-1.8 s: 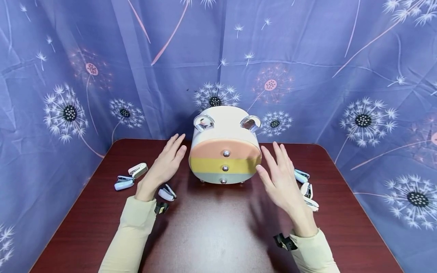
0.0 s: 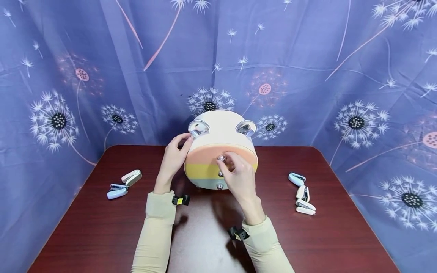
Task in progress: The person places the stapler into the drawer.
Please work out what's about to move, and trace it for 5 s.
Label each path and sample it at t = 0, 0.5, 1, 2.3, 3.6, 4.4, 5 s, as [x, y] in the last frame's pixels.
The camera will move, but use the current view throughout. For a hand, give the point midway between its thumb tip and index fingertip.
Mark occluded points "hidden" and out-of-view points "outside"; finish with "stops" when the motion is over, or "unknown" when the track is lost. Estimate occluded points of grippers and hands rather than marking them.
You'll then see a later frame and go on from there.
peach drawer with silver knob: [221, 155] [221, 155] [221, 155] [221, 163] [222, 166] stops
right hand: [222, 159] [223, 159] [223, 162] [223, 177] [226, 186] [224, 185] [230, 185]

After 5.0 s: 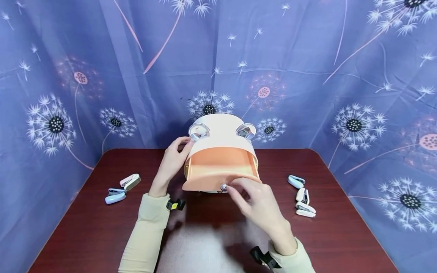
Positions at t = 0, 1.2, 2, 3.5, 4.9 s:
white mini stapler: [305, 210] [305, 210] [306, 211] [305, 196] [265, 158]
right hand: [231, 188] [306, 192] [306, 208] [303, 198] [262, 162]

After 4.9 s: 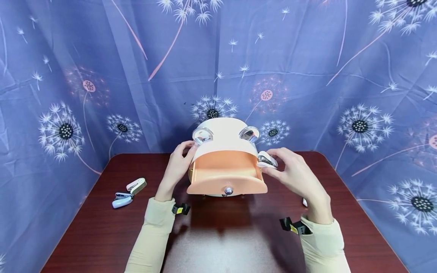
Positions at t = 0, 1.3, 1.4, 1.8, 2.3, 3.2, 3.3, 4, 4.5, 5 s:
white mini stapler: [268, 160] [225, 166] [223, 167] [213, 170] [207, 172] stops
right hand: [265, 164] [227, 170] [225, 171] [213, 173] [207, 173] [209, 165] [212, 164] [251, 160] [299, 163] [314, 177]

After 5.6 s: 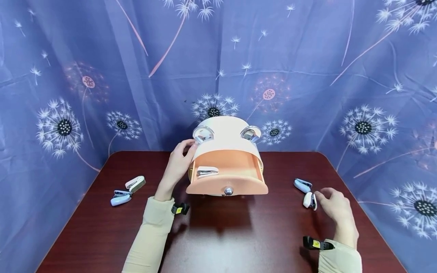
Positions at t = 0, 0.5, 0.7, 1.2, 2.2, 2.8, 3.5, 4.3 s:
white mini stapler: [310, 200] [308, 201] [308, 201] [311, 200] [312, 180] [296, 174] [261, 163] [240, 160]
right hand: [320, 191] [317, 197] [312, 199] [312, 203] [314, 180] [296, 177] [261, 167] [243, 166]

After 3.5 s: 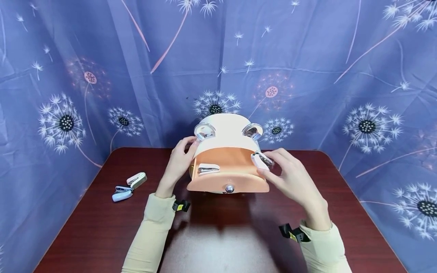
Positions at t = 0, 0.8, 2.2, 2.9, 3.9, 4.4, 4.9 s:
white mini stapler: [262, 162] [242, 158] [230, 167] stops
right hand: [262, 165] [244, 164] [232, 171] [252, 158] [307, 169] [312, 175] [310, 183]

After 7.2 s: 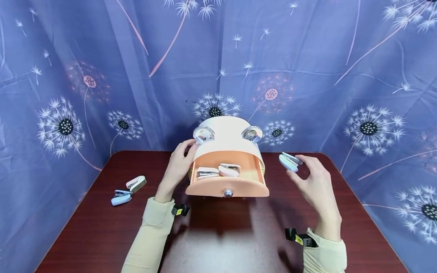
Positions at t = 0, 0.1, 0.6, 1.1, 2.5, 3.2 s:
light blue mini stapler: [290, 162] [289, 162] [276, 163] [259, 166] [245, 168] [245, 169]
right hand: [294, 165] [293, 165] [280, 166] [262, 169] [249, 172] [255, 166]

